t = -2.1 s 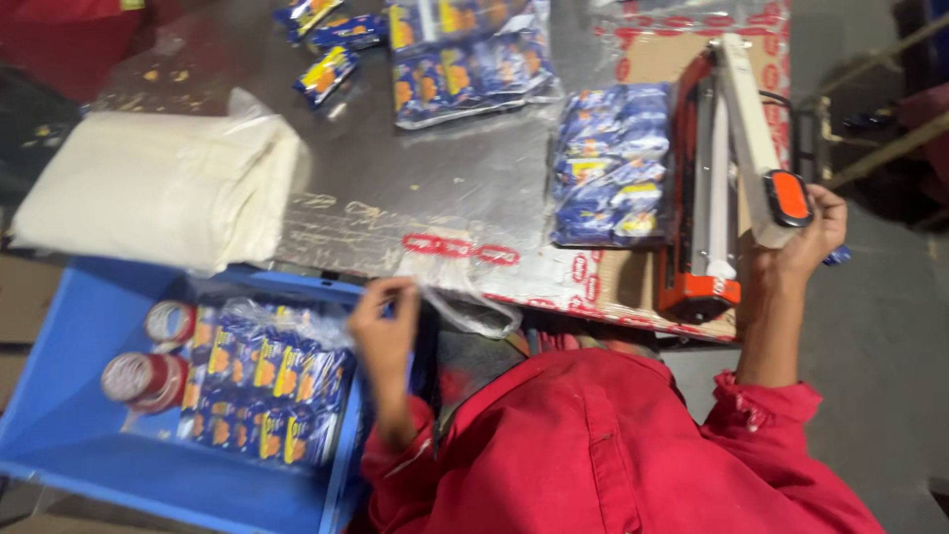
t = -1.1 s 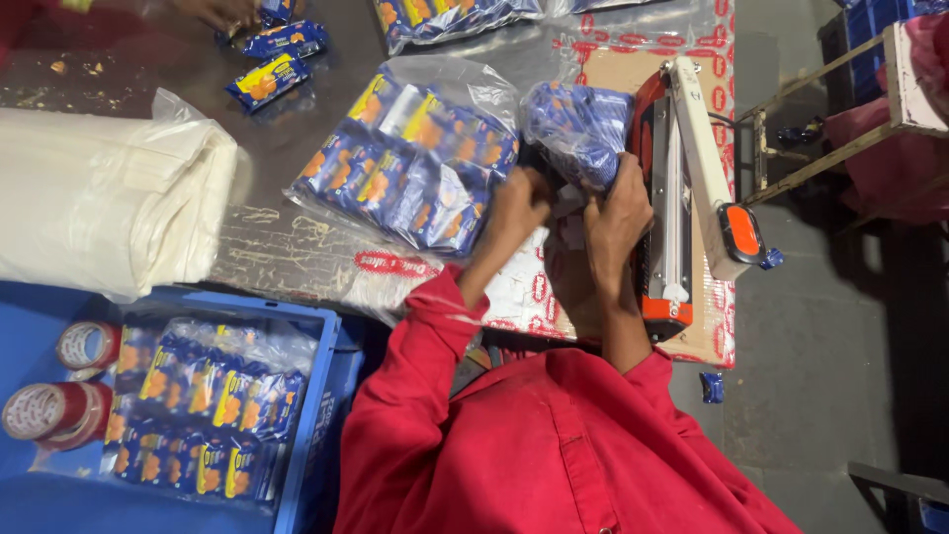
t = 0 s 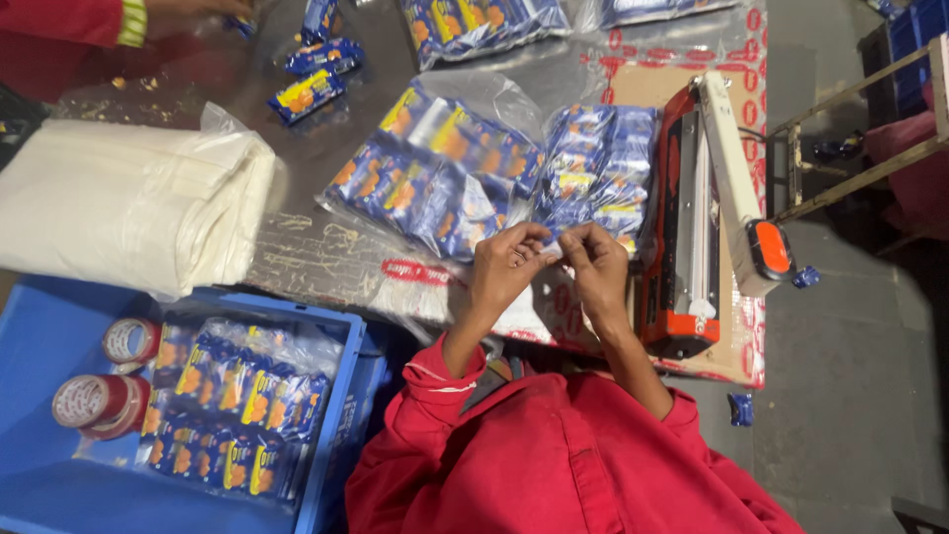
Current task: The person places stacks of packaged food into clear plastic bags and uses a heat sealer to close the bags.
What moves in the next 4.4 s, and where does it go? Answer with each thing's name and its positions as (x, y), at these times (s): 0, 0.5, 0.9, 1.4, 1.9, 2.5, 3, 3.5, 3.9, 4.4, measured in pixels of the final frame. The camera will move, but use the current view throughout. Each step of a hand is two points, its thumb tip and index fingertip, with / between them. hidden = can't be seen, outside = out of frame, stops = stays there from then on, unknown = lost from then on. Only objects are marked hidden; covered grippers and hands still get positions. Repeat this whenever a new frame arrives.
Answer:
clear bag of blue biscuit packs: (437, 171) (429, 161) (410, 200) (407, 215) (396, 225) (412, 227) (399, 222) (413, 219) (493, 203) (513, 277)
small white paper label: (552, 249) (577, 214) (577, 220) (576, 243) (542, 264) (429, 243) (348, 228) hidden hidden hidden
left hand: (554, 257)/(544, 230) (527, 136)/(501, 112) (518, 218)/(501, 209) (534, 265)/(488, 222) (482, 270)/(486, 264) (519, 277)/(525, 265) (507, 179)/(507, 164) (465, 112)/(483, 95) (362, 128)/(360, 122) (380, 276)/(329, 263)
right hand: (567, 237)/(563, 244) (571, 215)/(587, 219) (571, 216)/(587, 223) (585, 225)/(597, 227) (555, 253)/(556, 255) (470, 241)/(461, 234) (491, 318)/(488, 324) (519, 291)/(517, 302) (685, 127)/(672, 137) (699, 186)/(690, 188)

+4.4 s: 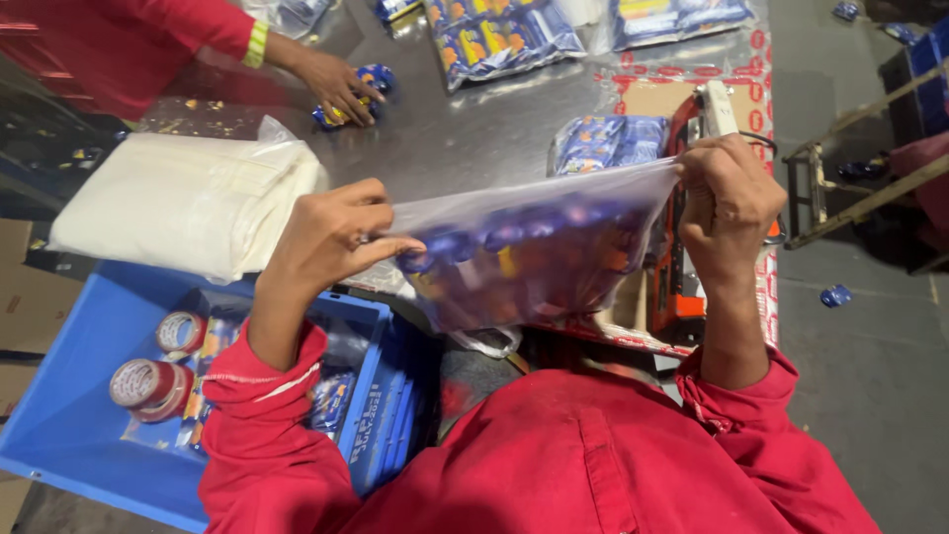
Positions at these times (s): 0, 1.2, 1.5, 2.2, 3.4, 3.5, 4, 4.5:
orange and white heat sealer: (700, 215) (700, 215) (700, 215) (700, 215) (750, 169) (756, 165) (737, 175) (741, 181)
clear bag of blue biscuit packs: (531, 255) (513, 298) (578, 303) (617, 181) (591, 181) stops
small white paper label: hidden hidden hidden (544, 188) (514, 187) (517, 189) (520, 192) (525, 186)
left hand: (413, 250)/(369, 237) (425, 322)/(401, 281) (504, 303)/(503, 281) (658, 225)/(654, 170) (787, 284)/(737, 272) (784, 301)/(741, 281) (770, 294)/(737, 294) (720, 221)/(746, 150)
right hand: (698, 166)/(690, 166) (584, 236)/(554, 246) (699, 260)/(685, 248) (741, 170)/(744, 156) (721, 119)/(719, 137) (723, 118)/(717, 135) (734, 128)/(730, 144) (748, 170)/(749, 179)

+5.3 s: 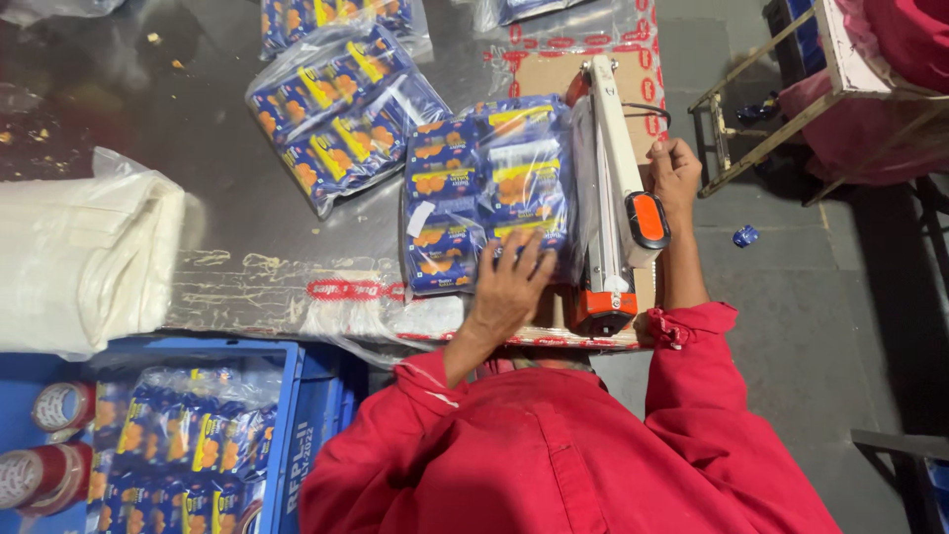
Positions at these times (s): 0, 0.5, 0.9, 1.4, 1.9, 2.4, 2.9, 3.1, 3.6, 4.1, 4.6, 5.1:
orange and white heat sealer: (611, 193) (611, 193) (611, 193) (611, 193) (611, 193) (617, 192) (623, 188) (623, 188) (601, 177) (608, 185) (636, 212) (636, 212)
clear bag of blue biscuit packs: (489, 196) (482, 192) (485, 199) (482, 197) (485, 197) (485, 197) (499, 189) (491, 190) (493, 192) (493, 192) (495, 187) (351, 233)
left hand: (532, 283)/(547, 248) (530, 263)/(520, 230) (522, 267)/(504, 231) (531, 275)/(510, 243) (553, 279)/(558, 254) (566, 253)/(565, 249) (619, 239)/(617, 236) (628, 213)/(640, 201) (674, 290)/(651, 296) (646, 238)/(670, 199) (553, 241)/(548, 208) (266, 289)/(213, 254)
right hand: (658, 141)/(654, 157) (667, 139)/(663, 153) (626, 279)/(619, 275) (571, 250)/(564, 266) (584, 248)/(584, 259) (629, 252)/(634, 249) (617, 212)/(626, 208) (628, 205)/(645, 199) (632, 214)/(656, 193) (662, 197)/(669, 189) (651, 198)/(664, 197) (662, 226)/(655, 231)

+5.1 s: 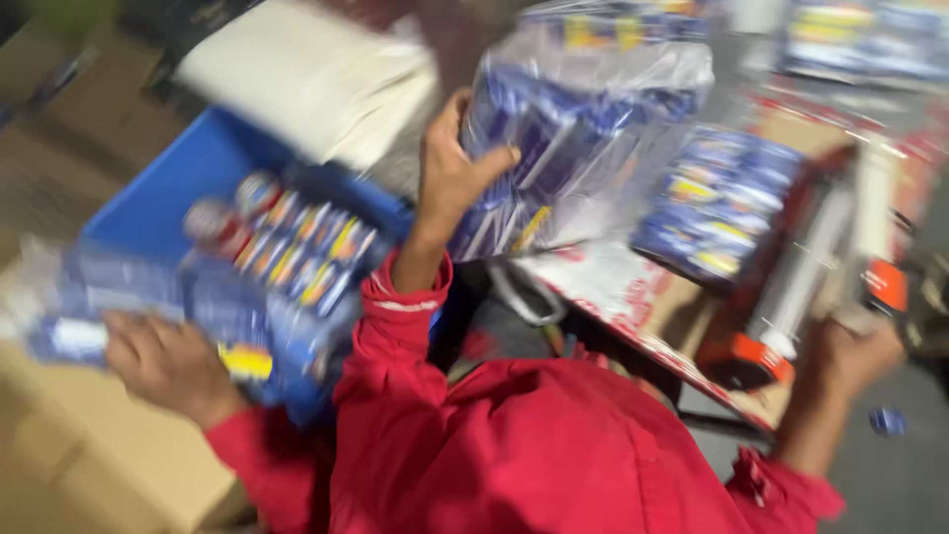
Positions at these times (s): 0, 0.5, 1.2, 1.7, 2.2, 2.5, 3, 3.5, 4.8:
small crinkled bag of blue snack packets: (715, 200) (715, 200) (715, 200) (715, 200) (715, 200) (715, 200) (734, 184) (767, 162) (732, 186)
clear bag of blue biscuit packs: (571, 156) (220, 218) (289, 247) (289, 247) (289, 247) (289, 247) (289, 247) hidden hidden
clear bag of blue biscuit packs: (615, 30) (615, 30) (599, 38) (586, 44) (565, 168) (554, 177) stops
left hand: (513, 150)/(495, 102) (231, 207)/(188, 187) (688, 19)/outside (648, 107)/(674, 53) (577, 282)/(578, 255) (640, 293)/(640, 262) (637, 276)/(639, 267) (702, 231)/(708, 209) (656, 267)/(653, 270)
right hand: (853, 320)/(840, 321) (795, 308)/(792, 300) (846, 295)/(863, 296) (866, 288)/(871, 281) (938, 433)/(941, 431) (655, 301)/(675, 270) (699, 225)/(727, 201) (762, 207)/(792, 176) (689, 287)/(694, 284)

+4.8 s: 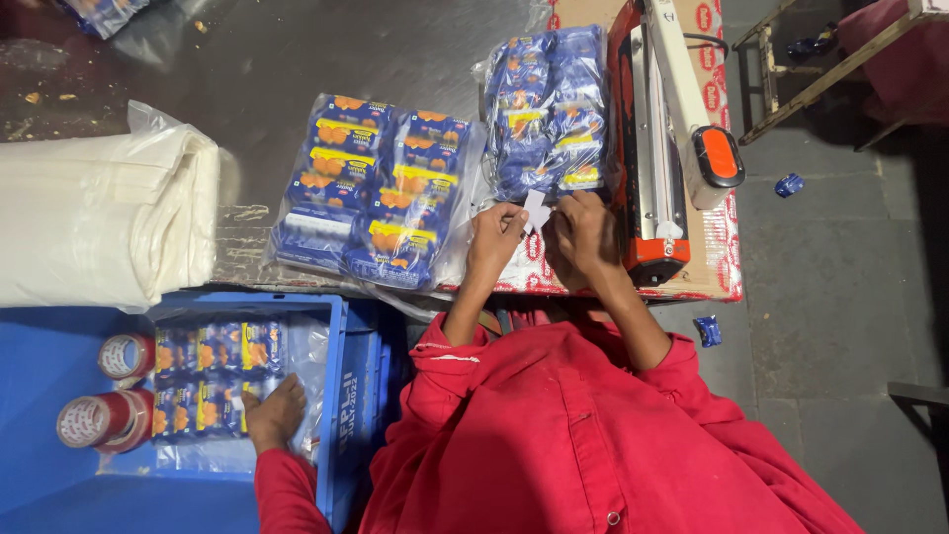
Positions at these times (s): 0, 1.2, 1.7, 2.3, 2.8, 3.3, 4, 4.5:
clear bag of blue biscuit packs: (377, 190) (368, 190) (371, 190) (372, 209) (373, 230) (379, 428) (434, 433) (495, 298)
small white paper label: (534, 212) (477, 221) (426, 196) hidden hidden hidden hidden hidden
left hand: (526, 213)/(526, 215) (462, 247)/(441, 212) (447, 248)/(443, 220) (370, 341)/(372, 330) (235, 237)/(242, 235) (174, 340)/(161, 361) (355, 428)/(287, 497) (405, 342)/(407, 291)
right hand: (560, 217)/(563, 213) (486, 237)/(482, 210) (444, 194)/(442, 204) (510, 225)/(493, 186) (504, 215)/(497, 189) (616, 316)/(610, 295) (509, 424)/(478, 362) (623, 243)/(585, 247)

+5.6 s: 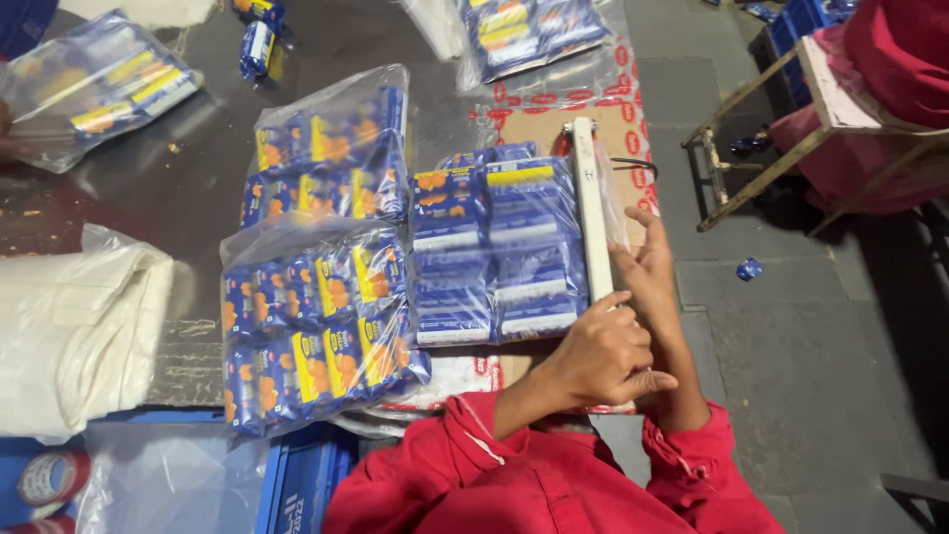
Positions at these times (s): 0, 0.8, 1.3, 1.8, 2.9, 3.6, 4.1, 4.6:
orange and white heat sealer: (593, 245) (602, 263) (598, 254) stops
clear bag of blue biscuit packs: (497, 252) (497, 252) (498, 261) (104, 466) (99, 527) (99, 527) hidden hidden
clear bag of blue biscuit packs: (319, 329) (319, 329) (319, 329) (319, 329) (334, 311) (336, 320) (348, 333) (349, 339)
left hand: (674, 387)/(635, 372) (636, 337)/(635, 286) (532, 321)/(537, 277) outside (264, 262)/(236, 262) (272, 274)/(257, 249) (271, 294)/(259, 268) (266, 300)/(253, 279)
right hand: (613, 245)/(629, 214) (625, 254)/(630, 246) (631, 243)/(634, 240) (624, 241)/(619, 241) (446, 266)/(440, 244) (519, 315)/(523, 314) (526, 329)/(522, 318) (534, 317)/(525, 310)

